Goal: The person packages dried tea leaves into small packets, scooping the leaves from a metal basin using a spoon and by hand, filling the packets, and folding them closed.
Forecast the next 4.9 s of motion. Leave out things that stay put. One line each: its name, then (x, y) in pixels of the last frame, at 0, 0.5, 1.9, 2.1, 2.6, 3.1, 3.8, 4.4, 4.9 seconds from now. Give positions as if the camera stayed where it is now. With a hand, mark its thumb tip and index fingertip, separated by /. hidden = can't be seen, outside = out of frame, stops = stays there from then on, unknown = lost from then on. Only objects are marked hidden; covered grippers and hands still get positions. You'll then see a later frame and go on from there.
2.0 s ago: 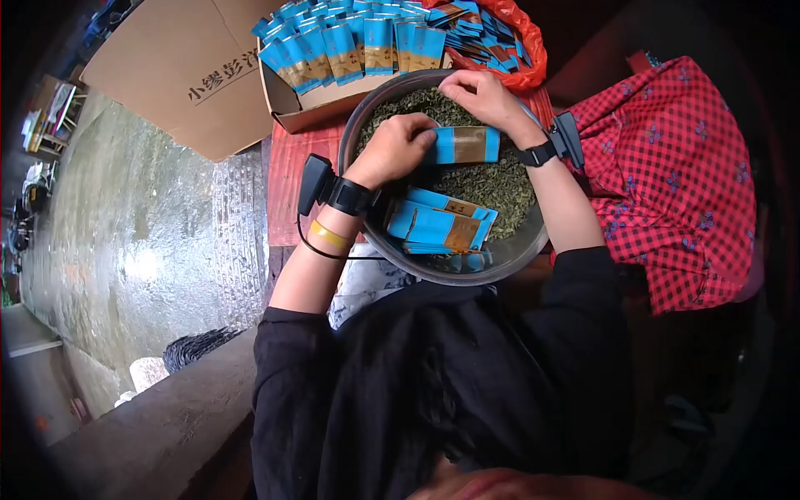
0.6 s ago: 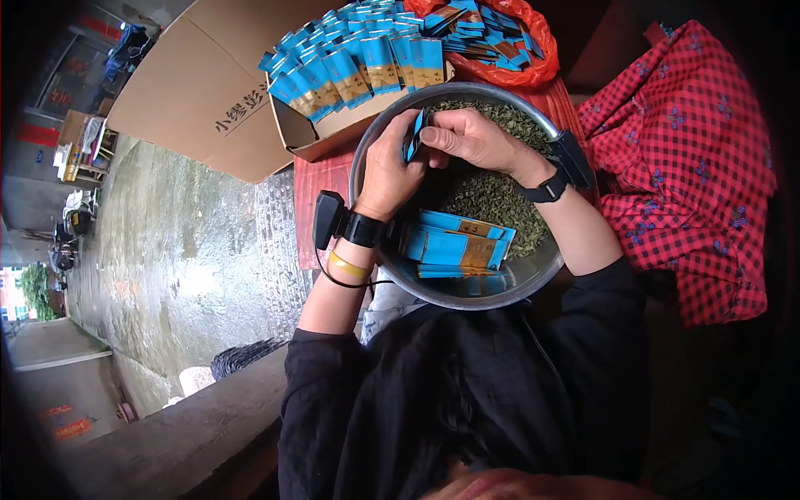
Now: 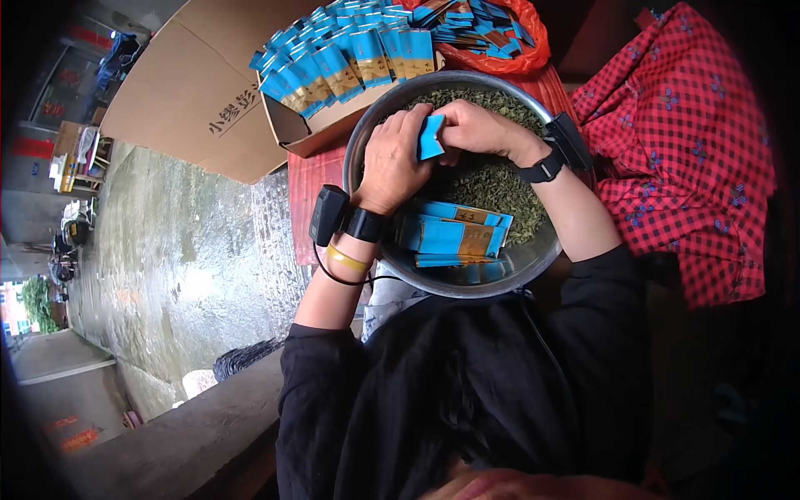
blue and gold tea packet: (430, 137) (439, 136) (383, 115) (384, 112) (402, 117) stops
clear plastic spoon: hidden hidden (425, 85) (436, 88) (466, 100) (423, 92) (424, 95) (424, 99) (438, 107)
left hand: (431, 151)/(430, 107) (454, 156)/(438, 115) (412, 116)/(379, 98) (410, 116)/(380, 97) (423, 127)/(391, 99) (430, 132)/(397, 98) (422, 126)/(388, 96) (429, 133)/(396, 99) (424, 126)/(390, 98)
right hand: (431, 140)/(429, 149) (453, 132)/(455, 130) (447, 91)/(444, 82) (440, 110)/(437, 108) (469, 66)/(462, 88) (432, 106)/(438, 95) (436, 108)/(435, 110) (439, 91)/(440, 88) (448, 88)/(447, 85)

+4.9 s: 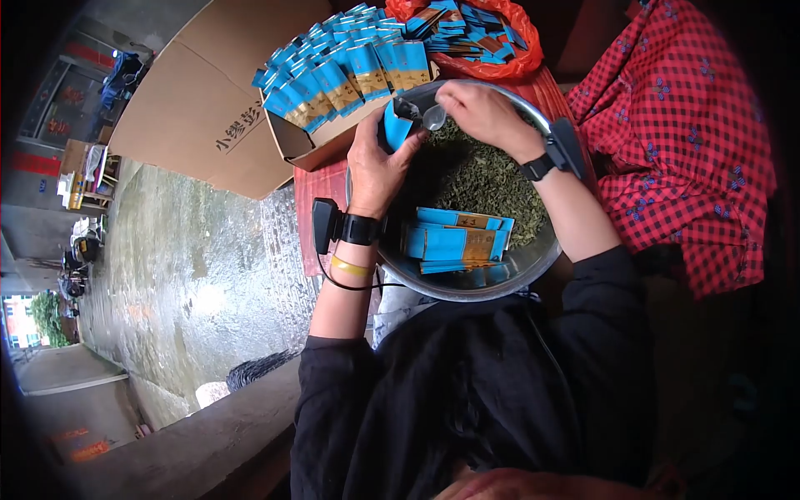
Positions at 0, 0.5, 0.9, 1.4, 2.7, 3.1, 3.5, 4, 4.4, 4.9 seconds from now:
blue and gold tea packet: (398, 127) (394, 126) (403, 126) (397, 130) (406, 136) (411, 142) (409, 136) (405, 111) (413, 129) (423, 127)
clear plastic spoon: (435, 116) (443, 143) (434, 92) (413, 110) hidden hidden hidden (428, 151) stops
left hand: (422, 136)/(388, 110) (418, 133)/(385, 111) (425, 139)/(391, 108) (412, 143)/(385, 104) (404, 128)/(402, 130) (399, 124)/(395, 130) (395, 124)/(392, 140) (419, 131)/(408, 113) (409, 127)/(409, 130) (399, 119)/(396, 142)
right hand: (442, 97)/(442, 94) (440, 104)/(445, 121) (463, 63)/(448, 77) (432, 108)/(433, 99) (417, 142)/(422, 130) (414, 136)/(416, 127) (412, 137)/(418, 133) (417, 114)/(415, 112) (417, 120)/(420, 110) (426, 97)/(434, 95)

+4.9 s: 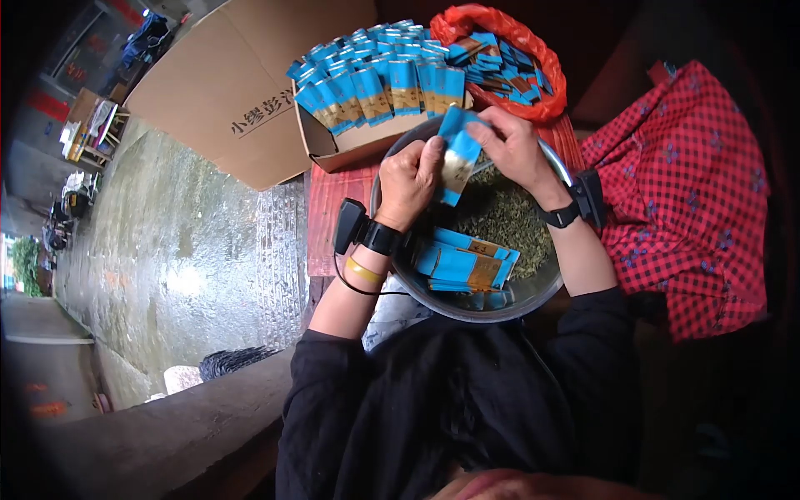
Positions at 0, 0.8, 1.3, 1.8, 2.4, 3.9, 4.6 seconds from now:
blue and gold tea packet: (459, 154) (439, 89) (448, 92) stops
blue and gold tea packet: hidden hidden hidden (481, 233) (450, 151) (464, 172) (441, 148)
left hand: (439, 141)/(430, 162) (474, 232)/(468, 215) (461, 244)/(461, 237) (472, 218)/(470, 220) (444, 149)/(446, 137) (468, 195)/(452, 155) (454, 167)/(430, 134)
right hand: (469, 127)/(474, 126) (436, 66)/(432, 53) (458, 145)/(451, 142) (457, 160)/(451, 159) (462, 147)/(457, 157) (474, 167)/(479, 176) (472, 133)/(475, 151)

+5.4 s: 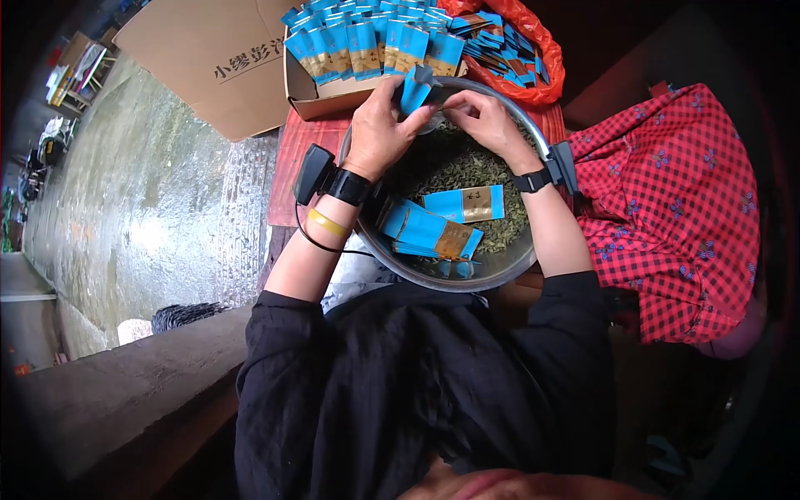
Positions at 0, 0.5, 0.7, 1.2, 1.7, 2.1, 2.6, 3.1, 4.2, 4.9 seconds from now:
blue and gold tea packet: (414, 94) (416, 94) (416, 94) (422, 99) (432, 109) (432, 106) (426, 100) (430, 102) (427, 98) (436, 106)
clear plastic spoon: (431, 122) (453, 115) (462, 112) (490, 104) (496, 86) (471, 85) (485, 95) (495, 101) hidden (467, 88)
left hand: (431, 109)/(405, 80) (434, 110)/(408, 82) (430, 109)/(404, 81) (435, 117)/(410, 85) (443, 132)/(422, 90) (439, 129)/(420, 88) (437, 119)/(412, 84) (438, 126)/(416, 86) (437, 120)/(412, 84) (439, 130)/(422, 89)
right hand: (450, 114)/(447, 109) (438, 113)/(434, 112) (440, 105)/(434, 112) (496, 73)/(485, 94) (509, 69)/(493, 82) (461, 99)/(466, 92) (450, 126)/(444, 121) (510, 70)/(498, 88) (445, 122)/(439, 118) (473, 88)/(470, 88)

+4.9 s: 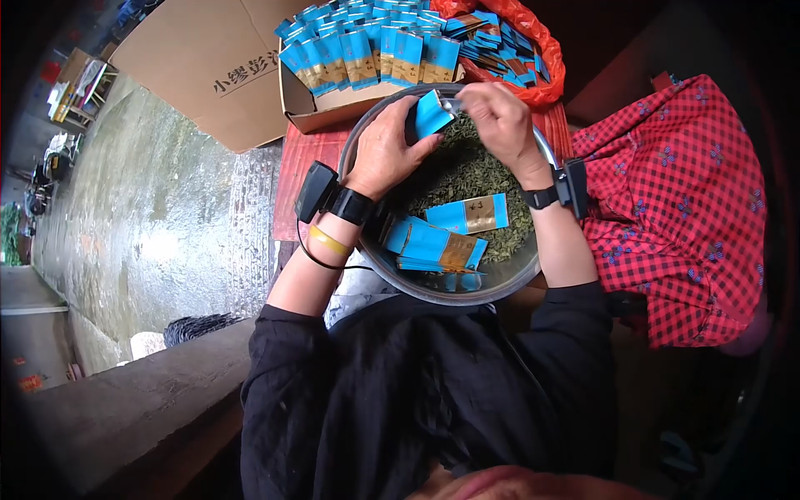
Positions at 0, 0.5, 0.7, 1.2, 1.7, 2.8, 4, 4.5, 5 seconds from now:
blue and gold tea packet: (431, 115) (423, 109) (422, 107) (427, 112) (423, 110) (445, 129) (431, 128) (440, 111) (438, 61)
clear plastic spoon: (452, 104) (461, 98) (464, 96) (471, 92) (461, 85) hidden hidden (429, 140) (429, 140)
left hand: (436, 140)/(416, 99) (432, 132)/(407, 95) (430, 130)/(403, 93) (432, 135)/(410, 97) (434, 133)/(410, 94) (453, 158)/(444, 155) (429, 113)/(428, 116) (415, 103)/(415, 108) (441, 155)/(441, 150)
right hand: (467, 96)/(465, 96) (462, 111)/(463, 109) (446, 131)/(441, 129) (512, 72)/(496, 82) (498, 77)/(493, 75) (446, 138)/(445, 128) (440, 127)/(440, 112) (456, 91)/(459, 83) (450, 51)/(455, 39)

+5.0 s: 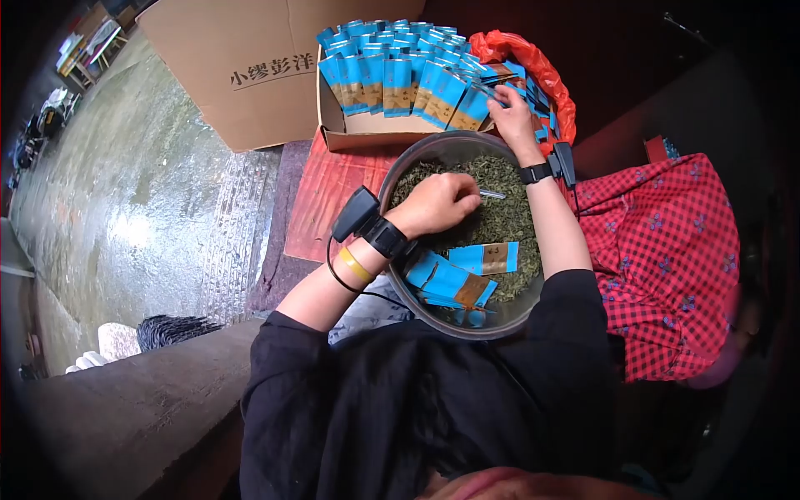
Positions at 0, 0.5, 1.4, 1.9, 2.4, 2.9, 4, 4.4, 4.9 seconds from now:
blue and gold tea packet: (484, 259) (498, 284) (472, 181) (448, 157) (470, 179) (477, 176) (458, 203) (475, 192) (469, 180)
left hand: (475, 201)/(473, 196) (476, 273)/(475, 264) (453, 158)/(441, 140) (453, 164)/(462, 158) (465, 185)/(466, 148) (478, 206)/(468, 139) (475, 226)/(481, 176) (475, 209)/(478, 173) (471, 197)/(467, 170)
right hand: (487, 101)/(492, 90) (499, 142)/(500, 122) (488, 181)/(478, 178) (459, 183)/(457, 178) (490, 168)/(477, 174) (489, 155)/(468, 170) (468, 211)/(462, 209) (481, 192)/(473, 194) (488, 172)/(487, 173)

